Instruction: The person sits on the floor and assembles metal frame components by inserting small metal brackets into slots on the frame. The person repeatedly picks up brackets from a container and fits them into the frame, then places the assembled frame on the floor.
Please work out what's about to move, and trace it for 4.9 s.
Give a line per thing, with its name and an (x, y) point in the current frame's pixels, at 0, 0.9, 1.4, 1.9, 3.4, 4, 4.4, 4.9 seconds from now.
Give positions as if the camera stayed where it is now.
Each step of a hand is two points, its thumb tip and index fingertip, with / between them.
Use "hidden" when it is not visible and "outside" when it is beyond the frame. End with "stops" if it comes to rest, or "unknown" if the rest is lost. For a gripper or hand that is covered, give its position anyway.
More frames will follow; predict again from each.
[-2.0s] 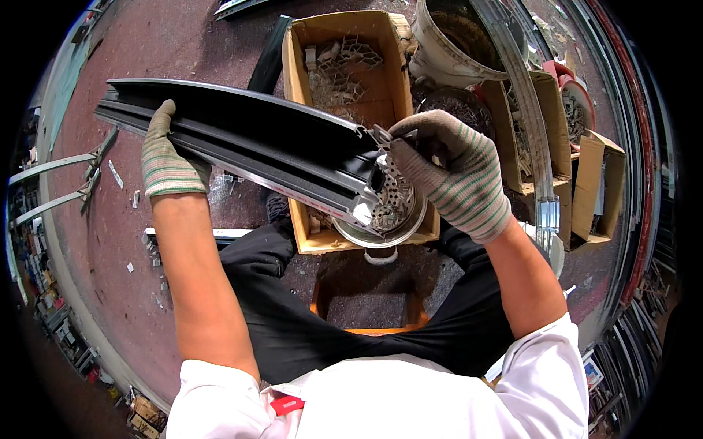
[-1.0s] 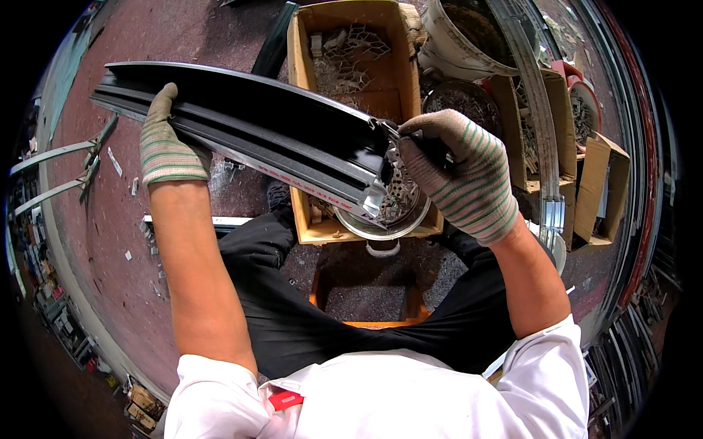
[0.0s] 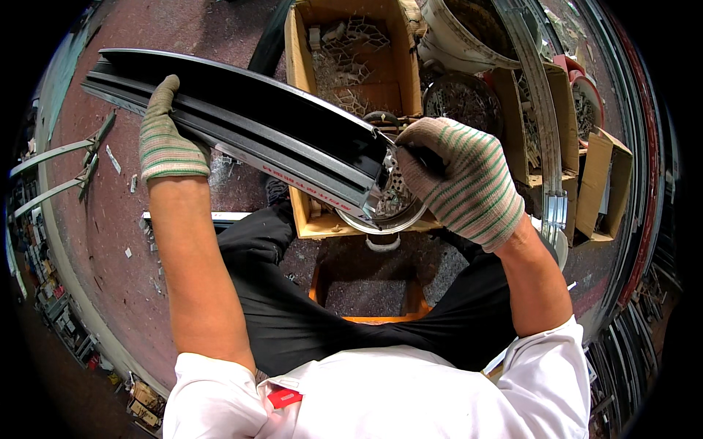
long black aluminum frame profile: (244, 121) (245, 121) (246, 125) (253, 133) (255, 134) (232, 95) (237, 93) (244, 92)
small flat metal bracket: (388, 138) (389, 142) (387, 142) (378, 149) (372, 154) (296, 63) (308, 58) (338, 58)
left hand: (178, 74)/(177, 80) (185, 71)/(180, 78) (185, 70)/(183, 79) (179, 75)/(184, 84) (185, 75)/(191, 80) (167, 78)/(182, 78) (174, 71)/(186, 73) (178, 69)/(191, 68)
right hand: (407, 157)/(405, 146) (409, 159)/(409, 150) (405, 156)/(406, 146) (399, 166)/(403, 153) (375, 181)/(378, 148) (547, 146)/(549, 141) (551, 195)/(572, 194) (548, 195)/(568, 193)

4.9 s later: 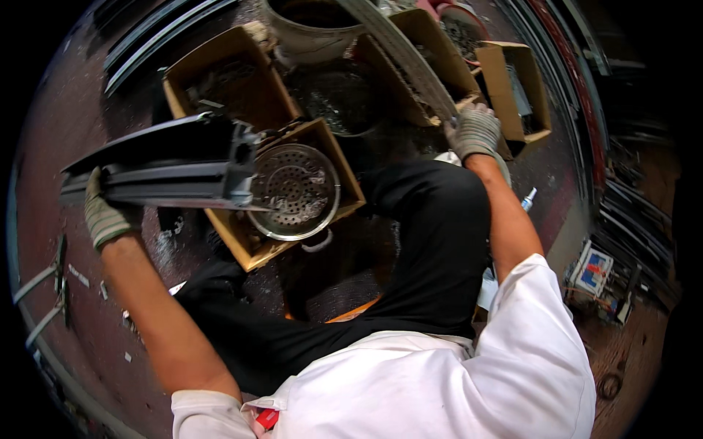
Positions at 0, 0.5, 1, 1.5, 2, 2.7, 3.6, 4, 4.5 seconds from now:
long black aluminum frame profile: (152, 167) (162, 163) (154, 167) (138, 174) (138, 168) (125, 172) (120, 177) (109, 173) (105, 170)
small flat metal bracket: (211, 105) (240, 90) (250, 86) (244, 93) (234, 82) (175, 101) hidden hidden hidden
wide silver corner connector: hidden (390, 70) (271, 175) (253, 182) (276, 147) (197, 160) (177, 169) (166, 170) (161, 167)
narrow silver corner connector: hidden hidden hidden hidden hidden hidden hidden (480, 153) (511, 123)
left hand: (97, 169)/(106, 165) (96, 167)/(103, 166) (89, 173)/(96, 171) (78, 188)/(84, 183) (77, 187)/(84, 182) (80, 191)/(90, 185) (81, 192)/(90, 185) (99, 196)/(87, 187) (89, 194)/(84, 189)
right hand: (450, 123)/(468, 111) (408, 80)/(414, 77) (295, 161)/(293, 159) (263, 167)/(269, 176) (275, 203)/(259, 177) (481, 132)/(496, 126) (461, 152)/(484, 142) (469, 156)/(493, 152) (494, 126)/(512, 130)

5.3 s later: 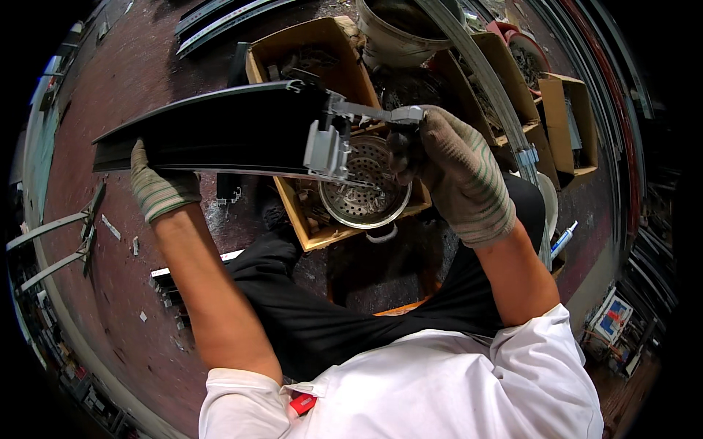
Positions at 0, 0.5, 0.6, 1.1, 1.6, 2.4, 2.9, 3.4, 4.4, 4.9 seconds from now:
long black aluminum frame profile: (214, 134) (213, 133) (212, 133) (200, 136) (197, 143) (205, 136) (210, 134) (216, 140) (199, 138) (202, 142)
small flat metal bracket: hidden hidden hidden hidden hidden (301, 62) hidden hidden (283, 48) (288, 65)
wide silver corner connector: (325, 150) (345, 153) (346, 154) (358, 152) (345, 159) (328, 134) (337, 109) (369, 110) (316, 107) (318, 124)
narrow silver corner connector: (384, 114) (375, 116) (375, 117) (368, 118) (342, 121) (331, 82) (332, 57) (356, 53) (314, 60) (317, 80)
small flat metal bracket: hidden hidden hidden hidden hidden hidden hidden hidden (362, 127) (341, 141)
left hand: (139, 139)/(149, 131) (133, 142)/(142, 132) (132, 140)/(142, 132) (125, 140)/(135, 134) (125, 146)/(133, 138) (122, 154)/(129, 148) (126, 157)/(134, 156) (130, 158)/(136, 159) (123, 159)/(129, 159) (127, 155)/(132, 161)
right hand: (433, 115)/(397, 123) (412, 105)/(390, 124) (406, 104)/(387, 123) (390, 106)/(375, 125) (354, 114)/(351, 136) (385, 128)/(376, 119) (367, 213)/(376, 186) (371, 207)/(373, 203) (367, 132)/(363, 129) (354, 141)/(349, 130)

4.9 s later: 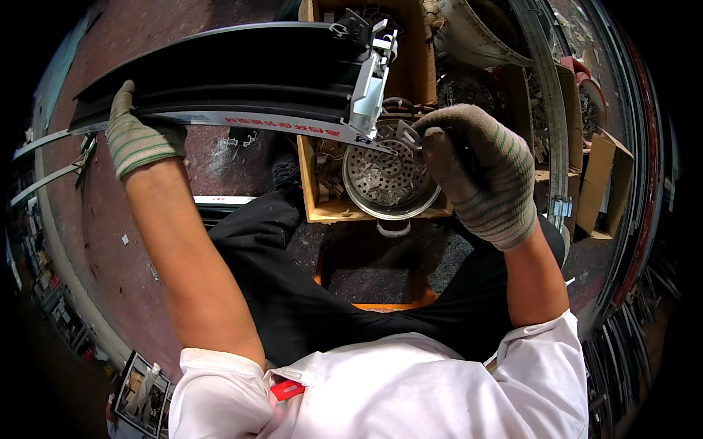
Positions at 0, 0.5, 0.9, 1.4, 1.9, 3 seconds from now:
long black aluminum frame profile: (228, 77) (238, 72) (236, 76) (235, 83) (238, 80) (226, 92)
small flat metal bracket: (357, 18) (370, 19) (374, 33) (375, 42) hidden hidden
wide silver corner connector: (369, 93) (381, 96) (383, 107) (385, 113) (396, 108) (374, 118)
narrow silver corner connector: (384, 45) (396, 47) (396, 60) (398, 66) (410, 58) (390, 64)
small flat metal bracket: (409, 135) (403, 143) (396, 148) (387, 152) (393, 152) (365, 159)
left hand: (135, 77)/(140, 84) (142, 67)/(146, 73) (143, 65)/(147, 75) (145, 65)/(150, 76) (143, 68)/(153, 76) (136, 78)/(141, 83)
right hand: (425, 142)/(423, 127) (426, 148)/(424, 136) (421, 152)/(422, 142) (406, 156)/(405, 143) (405, 165)/(404, 144) (378, 171)/(375, 155)

